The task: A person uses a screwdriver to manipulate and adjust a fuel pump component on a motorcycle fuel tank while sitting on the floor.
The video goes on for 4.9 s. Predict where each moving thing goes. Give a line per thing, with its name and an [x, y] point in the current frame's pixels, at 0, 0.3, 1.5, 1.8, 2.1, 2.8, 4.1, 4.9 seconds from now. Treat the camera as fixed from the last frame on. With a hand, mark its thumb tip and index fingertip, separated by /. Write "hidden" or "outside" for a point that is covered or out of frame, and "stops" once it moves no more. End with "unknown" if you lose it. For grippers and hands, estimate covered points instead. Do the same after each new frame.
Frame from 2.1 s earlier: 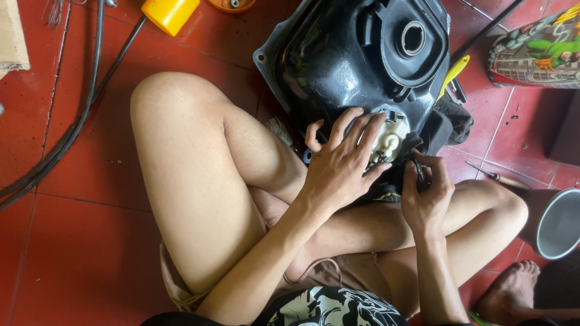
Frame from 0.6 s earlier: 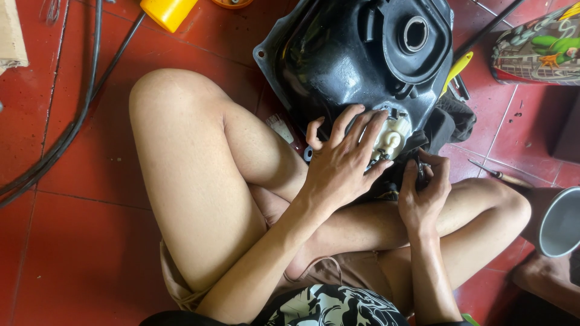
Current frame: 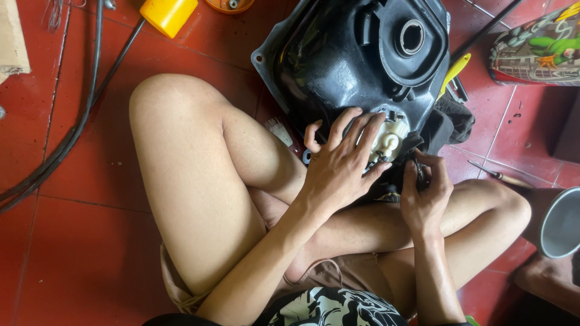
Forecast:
small dark screwdriver: [420, 172] [420, 170] [425, 168] [425, 173] [424, 172] [431, 178] [429, 176] [416, 178]
dark grey cloth: [443, 129] [445, 128] [446, 126] [444, 124] [444, 124] [433, 124] stops
left hand: [387, 164]/[383, 117] [388, 163]/[385, 115] [386, 163]/[385, 118] [386, 162]/[385, 120] [385, 160]/[391, 124] [385, 156]/[389, 117] [382, 176]/[407, 137] [379, 174]/[406, 137]

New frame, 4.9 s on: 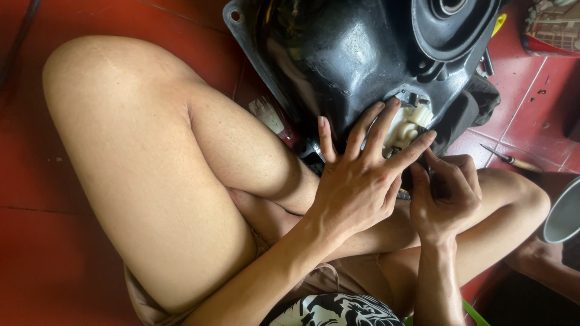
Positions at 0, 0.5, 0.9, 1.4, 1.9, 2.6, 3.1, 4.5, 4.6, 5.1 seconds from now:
left hand: [391, 175]/[432, 133] [392, 173]/[433, 135] [392, 174]/[433, 134] [392, 172]/[433, 135] [395, 174]/[428, 136] [394, 173]/[427, 138] [394, 176]/[421, 139] [396, 172]/[424, 139] [394, 176]/[425, 141] [396, 174]/[421, 143]

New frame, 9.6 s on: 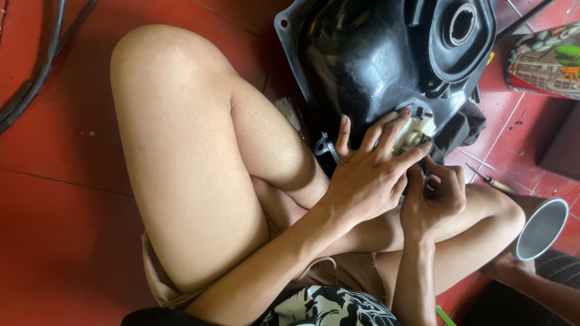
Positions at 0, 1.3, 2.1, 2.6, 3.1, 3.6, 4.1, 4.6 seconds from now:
small dark screwdriver: [430, 180] [429, 180] [430, 180] [429, 181] [428, 182] [428, 181] [452, 178] [439, 180]
dark grey cloth: [458, 128] [459, 127] [460, 127] [460, 128] [464, 130] [482, 134] [491, 138] [499, 148]
left hand: [400, 175]/[428, 146] [400, 173]/[427, 144] [400, 175]/[429, 144] [400, 175]/[429, 143] [401, 173]/[432, 144] [410, 172]/[442, 152] [422, 172]/[433, 139] [418, 174]/[420, 144]
right hand: [416, 163]/[423, 160] [416, 161]/[423, 161] [418, 164]/[425, 159] [417, 162]/[423, 161] [416, 161]/[422, 165] [415, 164]/[422, 160] [447, 162]/[453, 156] [432, 173]/[436, 168]

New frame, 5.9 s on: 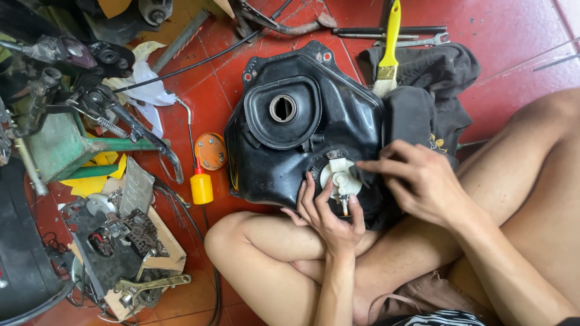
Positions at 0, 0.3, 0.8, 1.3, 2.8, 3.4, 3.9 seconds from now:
right hand: [392, 174]/[359, 164] [361, 180]/[365, 173] [370, 170]/[366, 178] [367, 174]/[364, 183] [363, 179]/[364, 182] [362, 179]/[361, 180] [362, 177]/[360, 178]

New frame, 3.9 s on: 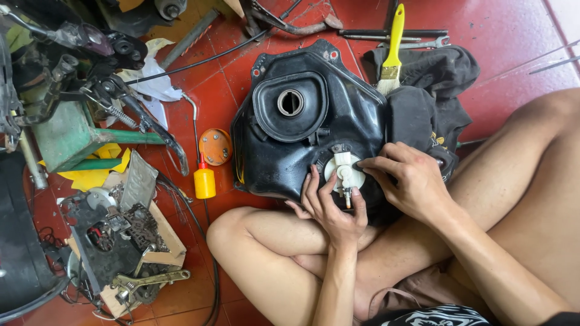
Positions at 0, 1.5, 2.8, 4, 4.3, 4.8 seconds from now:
small dark screwdriver: hidden hidden [385, 172] [405, 145] [390, 167] [366, 188]
dark grey cloth: [423, 101] [423, 104] [383, 125] [378, 157] [363, 160] [352, 150]
left hand: [358, 189]/[336, 174] [358, 189]/[336, 171] [346, 197]/[315, 180] [351, 198]/[308, 181] stops
right hand: [366, 169]/[364, 169] [367, 171]/[366, 170] [365, 168]/[361, 165] [383, 135]/[380, 124] [370, 159]/[362, 151] [348, 181]/[341, 178]

